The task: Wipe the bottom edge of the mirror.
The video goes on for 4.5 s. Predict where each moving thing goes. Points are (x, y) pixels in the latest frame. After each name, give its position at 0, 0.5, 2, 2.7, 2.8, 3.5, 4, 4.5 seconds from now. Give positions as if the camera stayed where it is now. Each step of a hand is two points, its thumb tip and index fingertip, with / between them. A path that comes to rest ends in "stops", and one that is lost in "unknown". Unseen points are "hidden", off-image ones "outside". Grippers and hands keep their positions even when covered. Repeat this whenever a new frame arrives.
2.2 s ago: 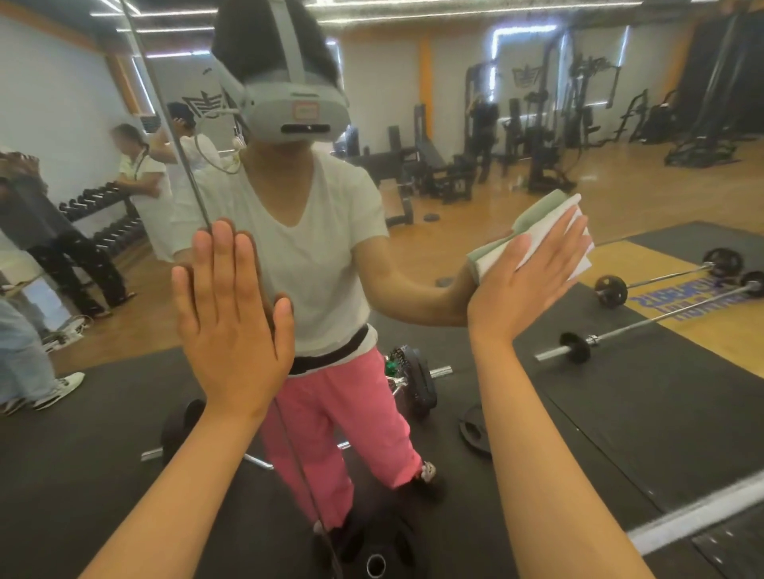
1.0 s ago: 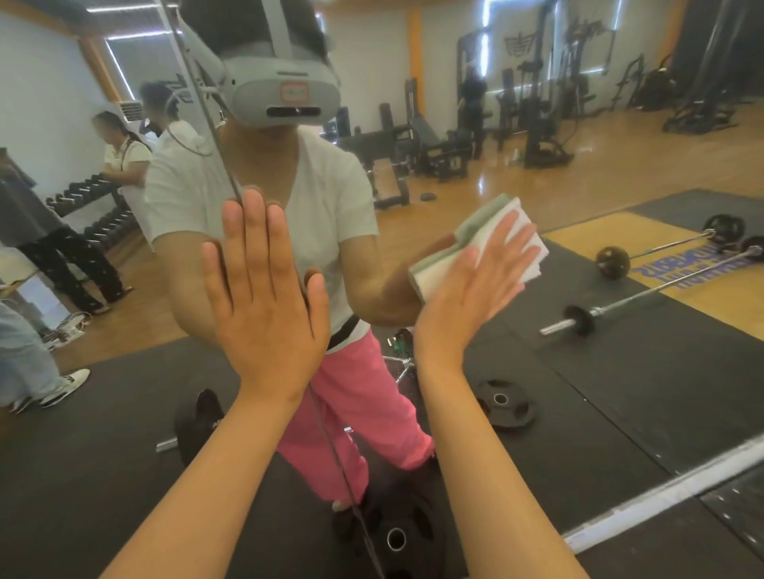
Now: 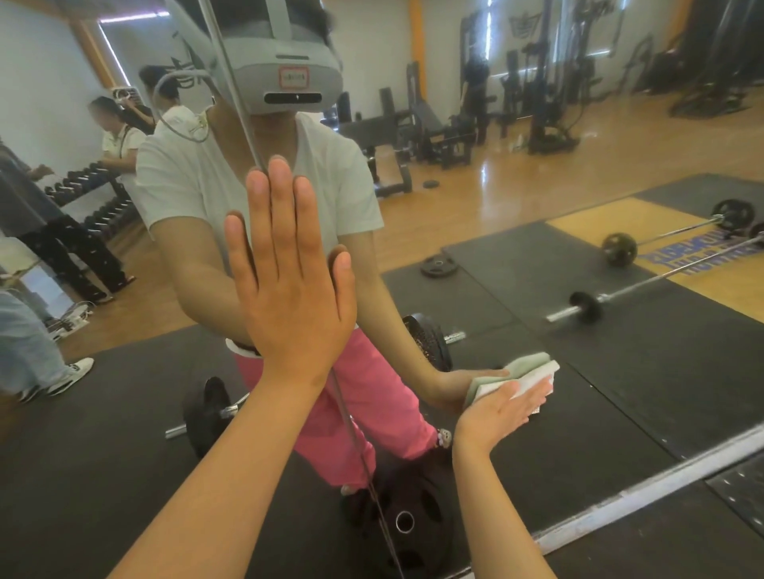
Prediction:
folded white tissue: (519, 384) (465, 286) (472, 335) (420, 309) (416, 311) (387, 378) (388, 412) (395, 404)
left hand: (328, 240)/(281, 178) (331, 241)/(285, 178) (347, 373)/(319, 322) (350, 385)/(314, 336) (347, 403)/(311, 357) (367, 461)/(336, 431) stops
right hand: (521, 386)/(551, 380) (451, 296)/(488, 255) (455, 338)/(492, 312) (415, 347)/(396, 319) (414, 347)/(394, 318) (384, 410)/(362, 387) (383, 450)/(359, 432) (391, 433)/(370, 407)

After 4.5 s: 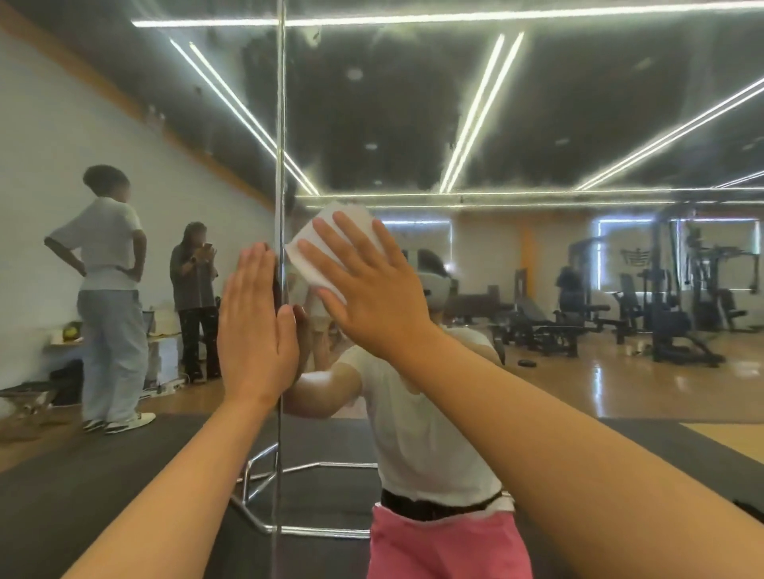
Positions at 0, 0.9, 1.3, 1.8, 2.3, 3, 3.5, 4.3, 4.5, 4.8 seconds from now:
folded white tissue: (338, 245) (647, 234) (645, 404) (619, 320) (562, 384) (535, 261) (488, 359) (431, 275) (421, 267) (381, 407)
left hand: (283, 299)/(263, 247) (288, 301)/(262, 248) (289, 301)/(261, 248) (290, 303)/(263, 248) (292, 303)/(263, 248) (291, 301)/(262, 247) (289, 299)/(262, 247) (291, 299)/(263, 248) (292, 299)/(264, 248) (274, 388)/(248, 335)
right hand: (324, 284)/(312, 237) (624, 248)/(644, 202) (618, 424)/(640, 376) (584, 334)/(590, 286) (539, 422)/(535, 371) (512, 288)/(513, 239) (470, 401)/(459, 350) (432, 312)/(413, 266) (398, 297)/(394, 249) (377, 456)/(350, 411)

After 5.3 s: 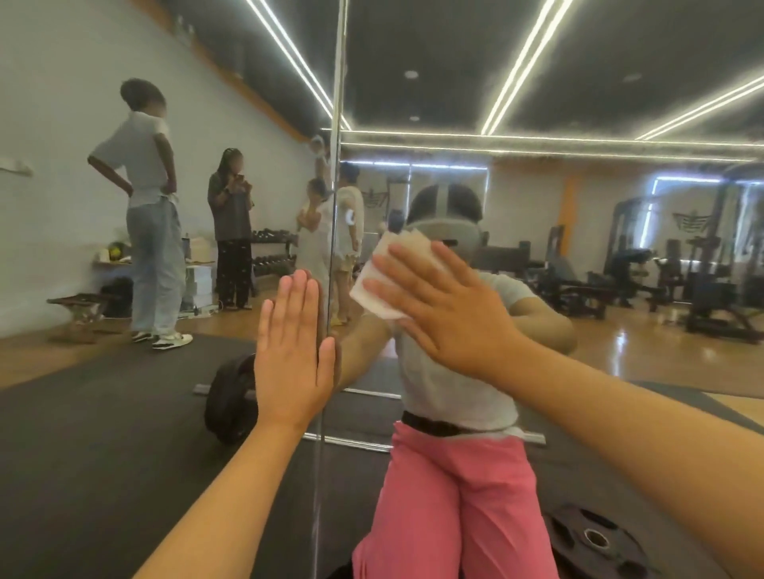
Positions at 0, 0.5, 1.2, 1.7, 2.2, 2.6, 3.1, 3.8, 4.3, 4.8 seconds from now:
folded white tissue: (400, 275) (365, 203) (347, 407) (396, 402) (564, 408) (632, 423) (672, 428) (674, 496) outside (595, 452)
left hand: (325, 329)/(304, 276) (310, 335)/(289, 285) (301, 406)/(274, 360) (295, 408)/(269, 361) (416, 417)/(413, 362) (421, 418)/(416, 365) (399, 413)/(380, 361) (421, 420)/(413, 365) (416, 417)/(406, 363) (418, 416)/(402, 362)
right hand: (397, 310)/(372, 270) (347, 248)/(332, 200) (339, 441)/(313, 404) (400, 432)/(374, 394) (548, 443)/(534, 395) (608, 455)/(603, 406) (645, 456)/(658, 406) (634, 513)/(669, 467) outside/(614, 554) (563, 478)/(580, 431)

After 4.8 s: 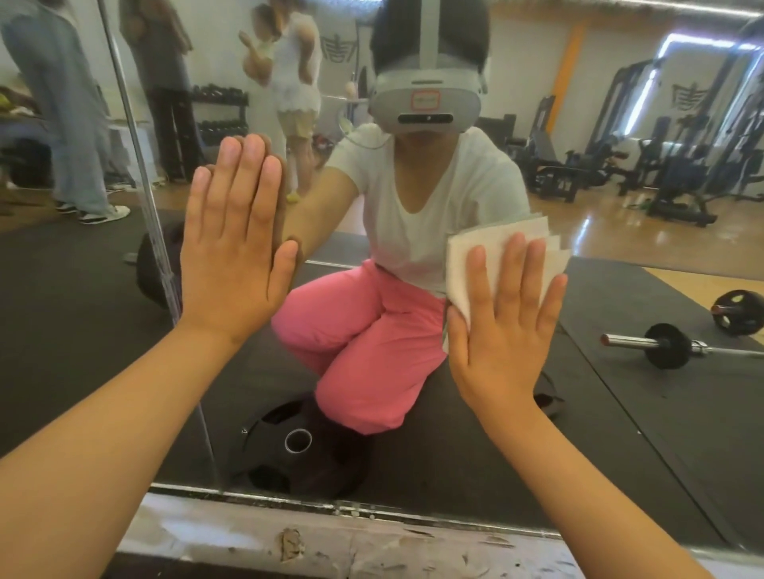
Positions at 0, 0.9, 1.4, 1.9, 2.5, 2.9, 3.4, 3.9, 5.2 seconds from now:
folded white tissue: (501, 265) (368, 277) (314, 386) (237, 309) (247, 460) (265, 470) (305, 394) (347, 484) (426, 498)
left hand: (286, 226)/(256, 146) (202, 310)/(167, 242) (193, 335)/(142, 280) (161, 351)/(142, 285) (201, 353)/(150, 283) (203, 354)/(148, 286) (229, 366)/(213, 313) (293, 366)/(282, 313) (389, 373)/(401, 324)
right hand: (461, 297)/(488, 242) (364, 310)/(342, 257) (331, 403)/(280, 381) (241, 338)/(197, 300) (251, 495)/(203, 475) (271, 499)/(223, 487) (333, 422)/(278, 396) (363, 515)/(315, 503) (451, 515)/(400, 503)

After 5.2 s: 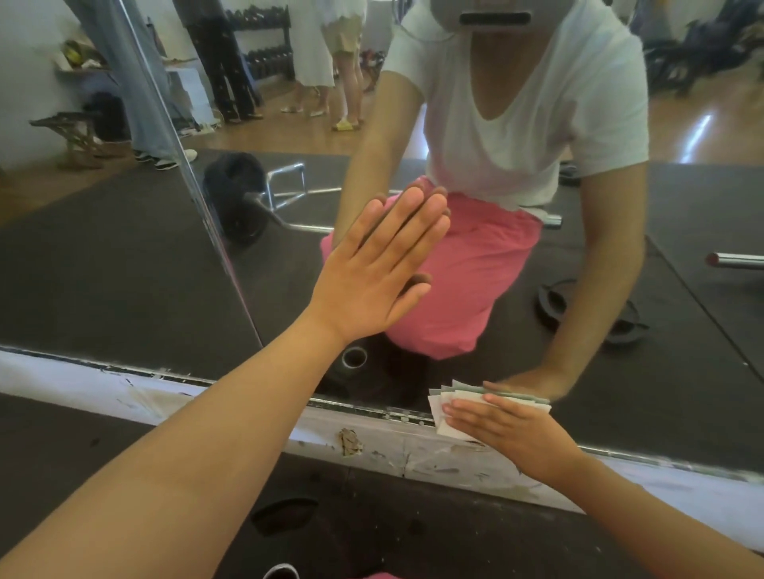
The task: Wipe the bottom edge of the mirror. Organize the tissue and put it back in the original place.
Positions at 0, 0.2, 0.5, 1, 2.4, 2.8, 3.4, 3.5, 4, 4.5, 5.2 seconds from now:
folded white tissue: (477, 409) (525, 368) (600, 304) (586, 436) hidden hidden hidden hidden hidden hidden hidden
left hand: (430, 273)/(441, 208) (431, 271)/(443, 206) (489, 268)/(542, 203) (549, 270)/(597, 203) unknown
right hand: (504, 427)/(449, 412) (569, 378)/(500, 362) (635, 327)/(572, 297) (623, 453)/(559, 432) unknown

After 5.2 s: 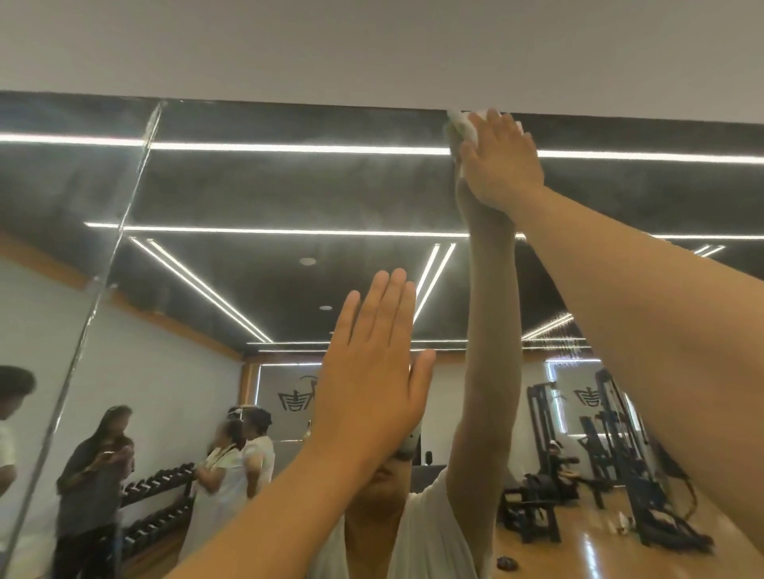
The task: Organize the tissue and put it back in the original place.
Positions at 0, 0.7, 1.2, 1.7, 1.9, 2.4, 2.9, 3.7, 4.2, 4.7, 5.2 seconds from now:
folded white tissue: (480, 127) (455, 218) (477, 344) (503, 449) outside outside hidden hidden hidden hidden hidden
left hand: (428, 346)/(404, 284) (428, 348)/(403, 286) (429, 348)/(403, 284) (462, 475)/(435, 382) outside/(440, 573) unknown
right hand: (468, 142)/(473, 118) (454, 248)/(435, 215) (474, 391)/(449, 341) (506, 513)/(472, 445) outside unknown

